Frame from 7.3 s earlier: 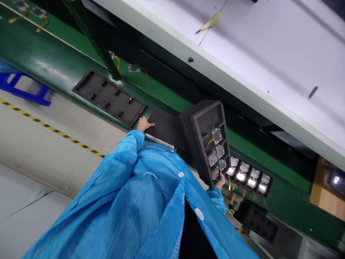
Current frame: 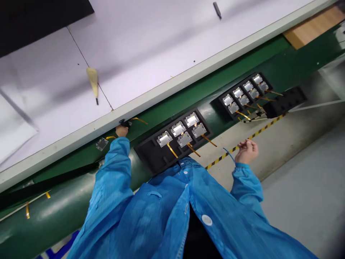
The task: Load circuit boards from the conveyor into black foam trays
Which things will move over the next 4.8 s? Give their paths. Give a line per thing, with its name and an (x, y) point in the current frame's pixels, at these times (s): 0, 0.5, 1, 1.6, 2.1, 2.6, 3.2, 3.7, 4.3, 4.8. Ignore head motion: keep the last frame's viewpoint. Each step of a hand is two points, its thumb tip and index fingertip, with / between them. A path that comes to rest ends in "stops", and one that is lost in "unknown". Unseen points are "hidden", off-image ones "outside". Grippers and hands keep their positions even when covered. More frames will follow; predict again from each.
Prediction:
black foam tray holding circuit boards: (174, 142) (174, 142) (174, 142) (174, 142) (174, 142) (174, 142) (174, 142) (178, 139) (183, 133) (186, 131)
circuit board with orange ribbon cable: (126, 124) (160, 149) (182, 163) (174, 154) (172, 152) (173, 151) (174, 151) (177, 145) stops
circuit board with orange ribbon cable: (102, 144) (102, 144) (102, 144) (102, 144) (102, 144) (102, 144) (102, 144) (102, 144) (122, 135) (123, 133)
left hand: (129, 127)/(122, 124) (156, 148)/(151, 146) (177, 161)/(170, 157) (171, 152)/(168, 151) (170, 152)/(164, 151) (168, 157)/(165, 152) (172, 148)/(171, 143) (143, 159)/(148, 158) (126, 138)/(122, 137) (125, 135)/(120, 133)
right hand: (248, 137)/(246, 141) (176, 145)/(172, 142) (184, 158)/(185, 157) (180, 152)/(179, 151) (193, 139)/(191, 140) (200, 121)/(201, 120) (202, 120)/(202, 120) (202, 122)/(198, 122) (210, 117)/(209, 118) unknown

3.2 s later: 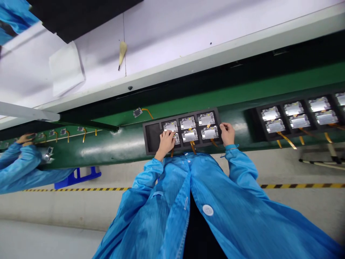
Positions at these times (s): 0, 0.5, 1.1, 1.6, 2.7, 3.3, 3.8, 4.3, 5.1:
black foam tray holding circuit boards: (183, 131) (184, 133) (192, 128) stops
circuit board with orange ribbon cable: (174, 139) (180, 133) stops
circuit board with orange ribbon cable: (138, 112) (138, 112) (141, 112) (144, 111) (173, 138) (173, 143) (163, 131) (159, 123) (161, 124)
left hand: (175, 138)/(177, 134) (147, 136)/(154, 139) (143, 115)/(140, 113) (144, 114)/(141, 110) (171, 140)/(167, 140) (173, 143)/(170, 141) (167, 132)/(164, 132) (161, 122)/(158, 123) (154, 127)/(152, 122)
right hand: (220, 123)/(220, 124) (218, 125)/(216, 126) (230, 122)/(231, 124) unknown

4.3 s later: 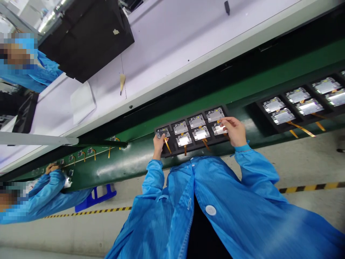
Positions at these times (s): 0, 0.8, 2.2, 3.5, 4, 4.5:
black foam tray holding circuit boards: (194, 130) (194, 131) (196, 132) (202, 134) (198, 134) (194, 133)
circuit board with orange ribbon cable: (113, 138) (113, 138) (113, 138) (113, 138) (110, 136) (107, 134)
left hand: (164, 132)/(162, 133) (159, 137)/(156, 133) unknown
right hand: (220, 120)/(219, 120) (229, 120)/(231, 118) (231, 117)/(237, 120) (239, 117)/(243, 122) unknown

